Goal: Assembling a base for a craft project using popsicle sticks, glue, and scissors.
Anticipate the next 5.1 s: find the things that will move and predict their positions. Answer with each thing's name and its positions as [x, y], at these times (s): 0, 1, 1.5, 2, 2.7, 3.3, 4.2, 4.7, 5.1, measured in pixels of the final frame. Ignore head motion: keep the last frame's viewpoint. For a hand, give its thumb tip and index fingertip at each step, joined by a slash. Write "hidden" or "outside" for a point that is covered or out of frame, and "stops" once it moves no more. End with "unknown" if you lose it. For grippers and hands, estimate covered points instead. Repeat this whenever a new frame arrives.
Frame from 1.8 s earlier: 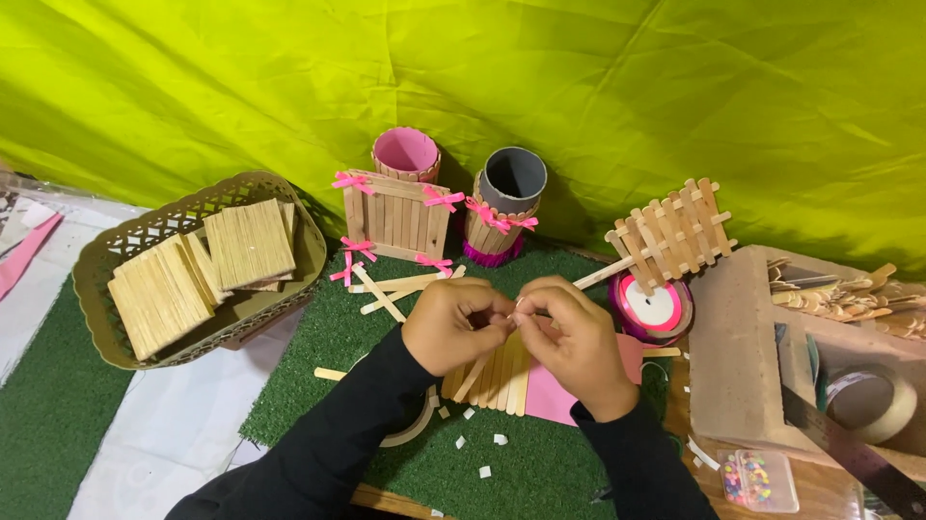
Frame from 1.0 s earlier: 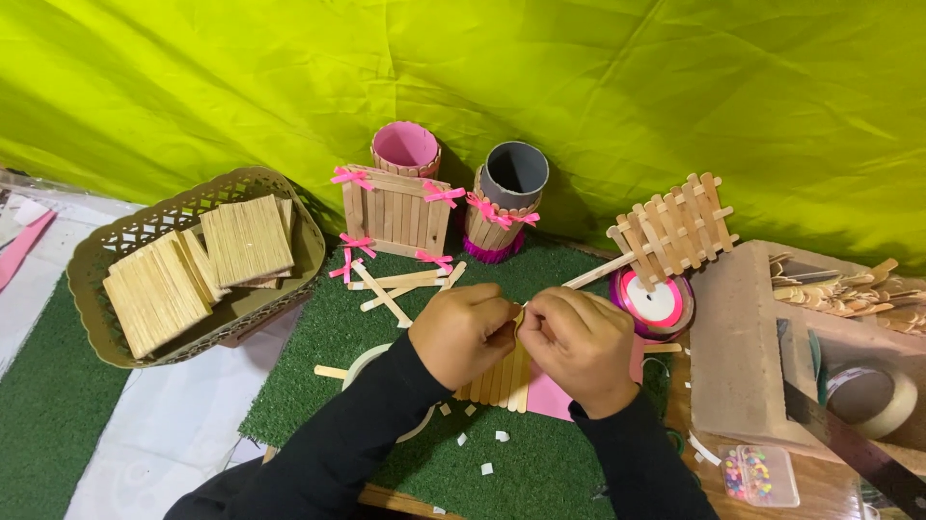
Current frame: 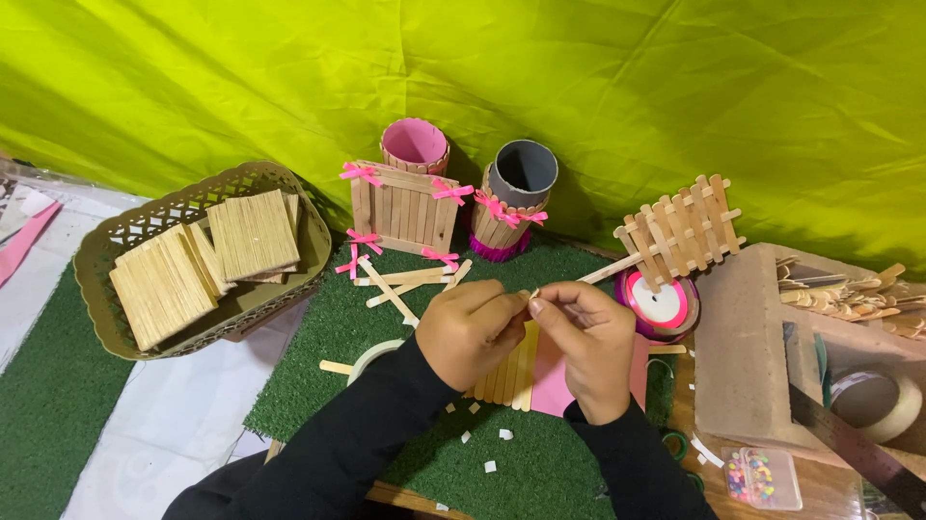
wooden popsicle stick: hidden hidden hidden [470, 279] [499, 263] [448, 214] [438, 342] [378, 315] [385, 324]
white tape roll: [388, 376] [388, 376] [388, 376] [388, 376] [388, 376] [388, 376] [405, 394] [441, 379] [431, 403]
black and green scissors: [674, 459] [674, 459] [674, 459] [674, 459] [674, 459] [674, 459] [674, 459] [652, 484] [650, 473]
left hand: [522, 296]/[525, 303] [526, 297]/[526, 306] [529, 304]/[529, 312] [463, 250]/[469, 239] [501, 272]/[500, 261] [449, 226]/[442, 200] [435, 452]/[443, 358] [423, 422]/[404, 334] [394, 423]/[394, 328]
right hand: [532, 301]/[535, 299] [538, 306]/[536, 309] [536, 305]/[536, 311] [507, 386]/[533, 402] [500, 319]/[497, 324] [459, 396]/[442, 382] [655, 379]/[653, 355] [676, 503]/[657, 443] [695, 495]/[657, 448]

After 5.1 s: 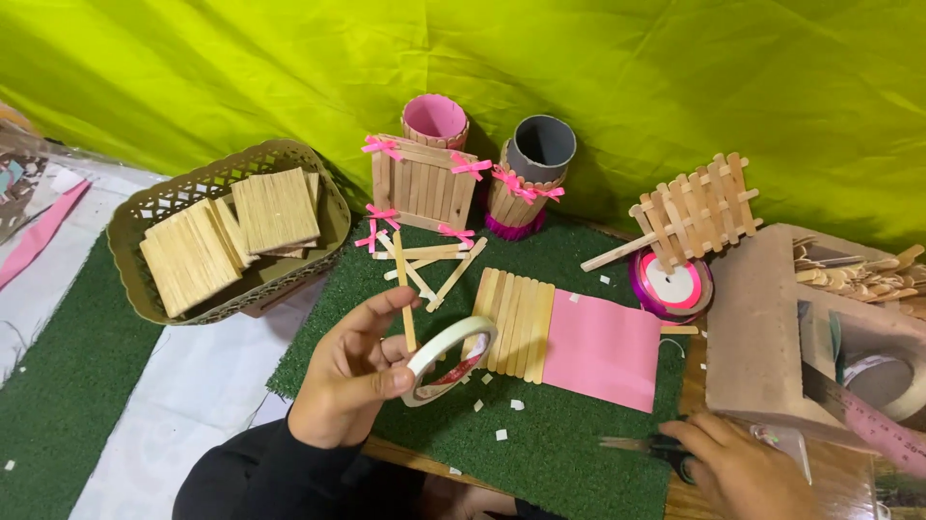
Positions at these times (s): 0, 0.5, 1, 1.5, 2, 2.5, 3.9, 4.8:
wooden popsicle stick: [404, 290] [430, 230] [480, 217] [489, 228] [500, 239] [516, 253] [493, 240] [495, 238]
white tape roll: [450, 360] [480, 264] [533, 297] [537, 282] [515, 292] [508, 318] [504, 303] [500, 295]
black and green scissors: [660, 448] [688, 345] [645, 303] [670, 286] [629, 283] [603, 261] [570, 300] [571, 318]
left hand: [411, 384]/[411, 296] [422, 250]/[428, 201] [484, 308]/[483, 231] [519, 320]/[506, 256] [507, 332]/[512, 266] [499, 348]/[521, 279] [505, 335]/[504, 269] [486, 331]/[501, 263]
right hand: [704, 476]/[667, 430] [650, 365]/[675, 295] [552, 311]/[593, 266] [564, 295]/[621, 251] [553, 295]/[603, 256] [549, 308]/[574, 250] [588, 346]/[571, 296] [565, 375]/[567, 294]

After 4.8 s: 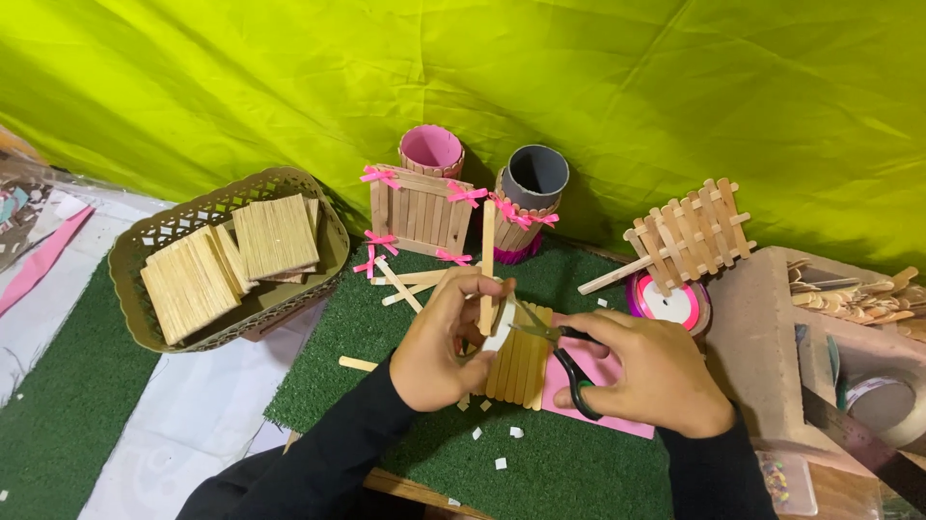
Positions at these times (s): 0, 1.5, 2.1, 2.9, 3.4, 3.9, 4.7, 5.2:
wooden popsicle stick: [488, 267] [487, 270] [457, 250] [467, 270] [500, 274] [463, 223] [530, 256] [534, 262]
white tape roll: [493, 324] [493, 332] [454, 327] [404, 319] [419, 323] stops
black and green scissors: [560, 348] [550, 333] [550, 320] [534, 350] [534, 354] [583, 430] [582, 455] [582, 455]
left hand: [481, 359]/[494, 291] [483, 369]/[496, 294] [449, 323]/[468, 268] [464, 325]/[472, 278] [481, 328]/[500, 301] [495, 283]/[473, 234] [566, 359]/[545, 285] [562, 359]/[543, 288]
right hand: [561, 401]/[560, 320] [576, 368]/[563, 319] [552, 356]/[562, 310] [562, 377]/[550, 326] [563, 374]/[548, 307] [610, 472]/[602, 429] [572, 360]/[565, 362] [567, 366]/[567, 372]

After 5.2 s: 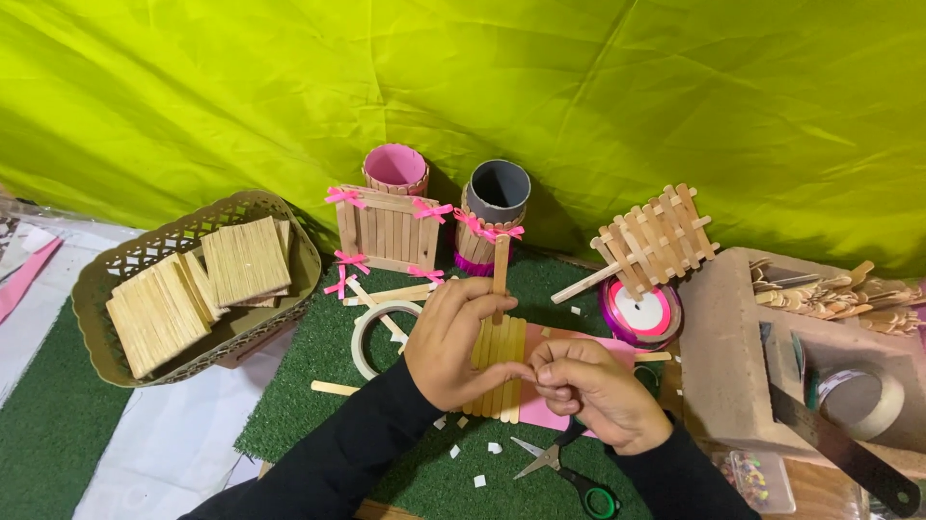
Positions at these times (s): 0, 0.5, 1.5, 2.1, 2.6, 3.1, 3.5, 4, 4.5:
wooden popsicle stick: [501, 274] [492, 273] [510, 309] [515, 313] [515, 316] [517, 316] [517, 316] [495, 268] [486, 271]
left hand: [532, 369]/[510, 299] [526, 360]/[499, 294] [507, 338]/[521, 333] [513, 338]/[523, 334] [514, 341]/[524, 337] [495, 351]/[529, 334] [500, 354]/[530, 336] [490, 300]/[472, 253] [482, 301]/[465, 253]
right hand: [541, 374]/[542, 380] [543, 370]/[534, 372] [518, 371]/[521, 374] [522, 376]/[526, 381] [521, 372]/[523, 375] [526, 377]/[524, 367] [524, 367]/[548, 363] [507, 339]/[503, 326] [498, 338]/[500, 322]

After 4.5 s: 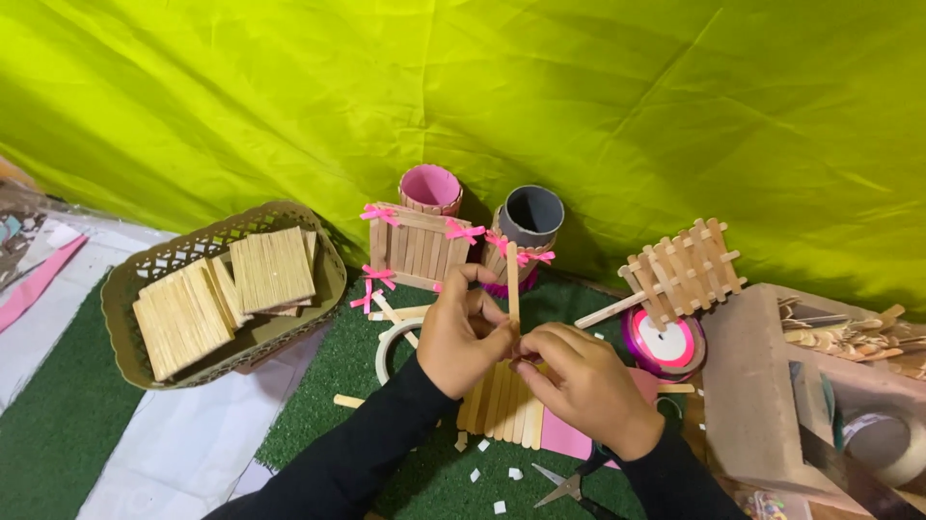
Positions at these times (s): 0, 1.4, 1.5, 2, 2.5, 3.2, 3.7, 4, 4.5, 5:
wooden popsicle stick: [514, 299] [512, 306] [514, 306] [511, 308] [519, 303] [595, 351] [548, 399] stops
left hand: [507, 329]/[493, 280] [506, 335]/[488, 290] [506, 335]/[488, 290] [506, 331]/[487, 290] [511, 328]/[489, 311] [534, 356]/[522, 338] [520, 418]/[526, 383] stops
right hand: [523, 368]/[526, 352] [532, 354]/[527, 356] [532, 351]/[527, 355] [532, 352]/[532, 359] [526, 503]/[528, 504] [595, 357]/[596, 352] [555, 402]/[563, 389] [551, 401]/[556, 387] stops

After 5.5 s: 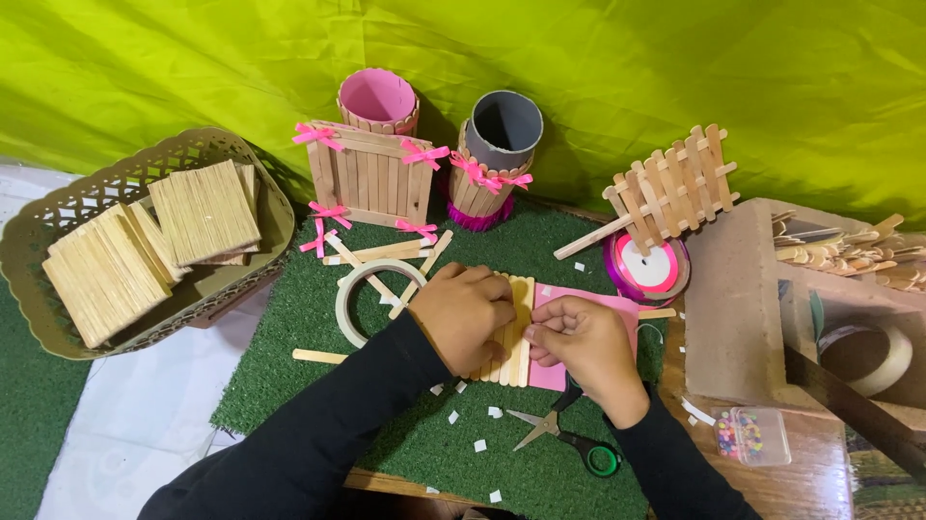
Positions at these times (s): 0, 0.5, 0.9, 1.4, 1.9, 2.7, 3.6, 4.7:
small white tape square: hidden [547, 293] [547, 293] [547, 293] [547, 293] [547, 293] hidden [545, 262]
left hand: [501, 358]/[504, 317] [502, 358]/[502, 319] [502, 356]/[501, 319] [493, 351]/[498, 318] [447, 289]/[424, 266] [417, 252]/[418, 248] [444, 188]/[456, 182] [530, 288]/[542, 265]
right hand: [533, 334]/[534, 320] [533, 336]/[533, 330] [553, 320]/[530, 301] [528, 371]/[524, 365] [572, 358]/[555, 344] [557, 344]/[550, 337] [562, 291]/[559, 281] [551, 276]/[551, 274]

